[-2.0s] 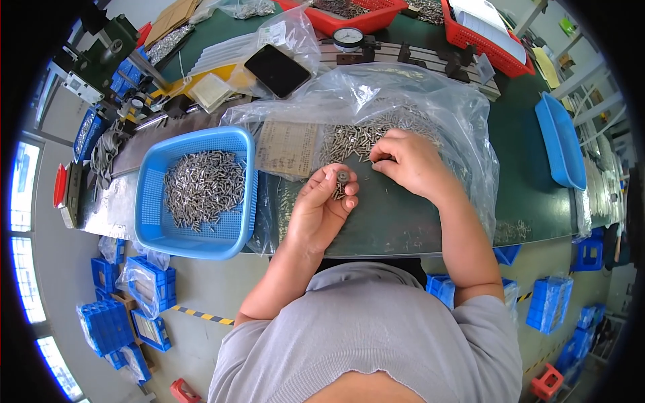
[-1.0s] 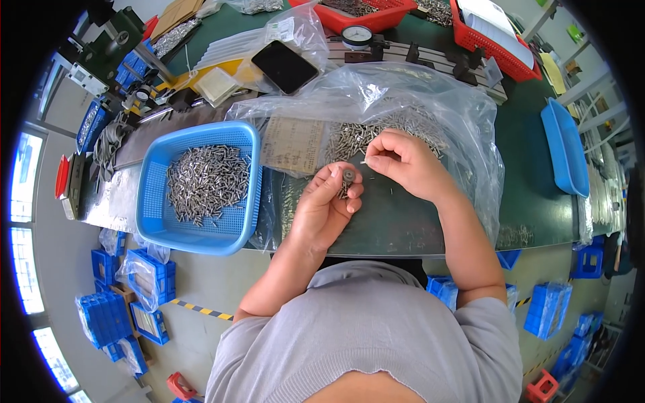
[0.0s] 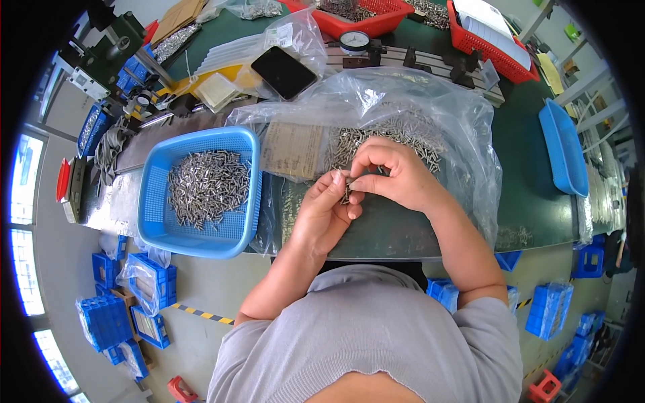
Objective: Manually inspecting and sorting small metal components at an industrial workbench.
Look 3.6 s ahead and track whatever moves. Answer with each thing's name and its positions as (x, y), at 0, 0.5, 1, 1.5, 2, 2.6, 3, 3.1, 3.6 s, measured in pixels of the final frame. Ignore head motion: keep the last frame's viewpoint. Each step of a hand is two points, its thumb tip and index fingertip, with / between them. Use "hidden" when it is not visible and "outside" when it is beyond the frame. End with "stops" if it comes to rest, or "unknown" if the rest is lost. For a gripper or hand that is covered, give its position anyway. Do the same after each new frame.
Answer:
small metal pin: hidden hidden (358, 165) (350, 179) (346, 182) hidden hidden hidden hidden
small metal pin: hidden hidden hidden hidden hidden hidden (363, 169) (356, 176) (348, 182)
right hand: (360, 183)/(363, 173) (374, 167)/(373, 159) (367, 168)/(370, 165) (358, 180)/(363, 178) (356, 180)/(361, 170) (378, 170)/(386, 164) (369, 166)/(367, 165) (364, 171)/(361, 169) (355, 181)/(352, 176)

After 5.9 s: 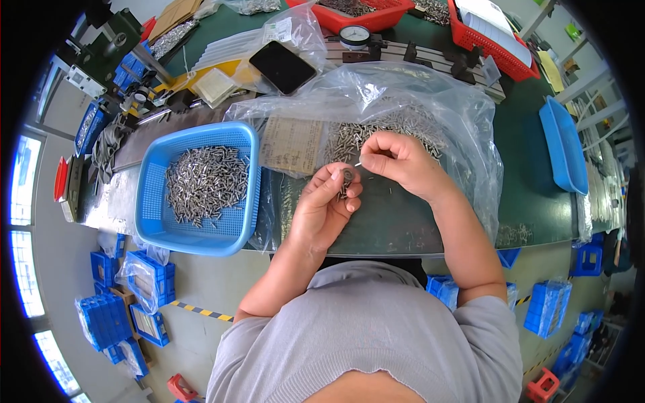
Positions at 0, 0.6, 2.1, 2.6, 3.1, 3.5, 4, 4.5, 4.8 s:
small metal pin: (358, 164) (349, 175) hidden hidden hidden hidden hidden hidden hidden
small metal pin: hidden hidden hidden (354, 172) (350, 177) (347, 185) hidden hidden hidden
right hand: (364, 160)/(367, 162) (355, 175)/(361, 175) (367, 170)/(369, 163) (360, 169)/(359, 164) (358, 176)/(357, 171) (354, 184)/(353, 175) (363, 172)/(364, 167) (360, 167)/(361, 158) (360, 163)/(360, 160)

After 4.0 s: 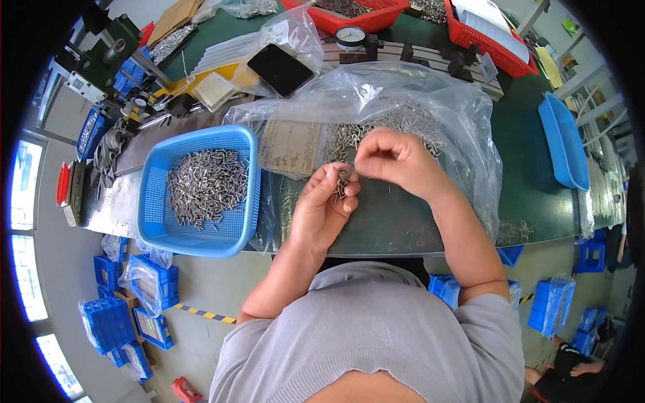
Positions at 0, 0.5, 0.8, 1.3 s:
small metal pin: hidden hidden (351, 166) (345, 180)
right hand: (361, 172)/(362, 167) (359, 167)/(359, 158) (357, 163)/(357, 160) (351, 181)/(352, 175)

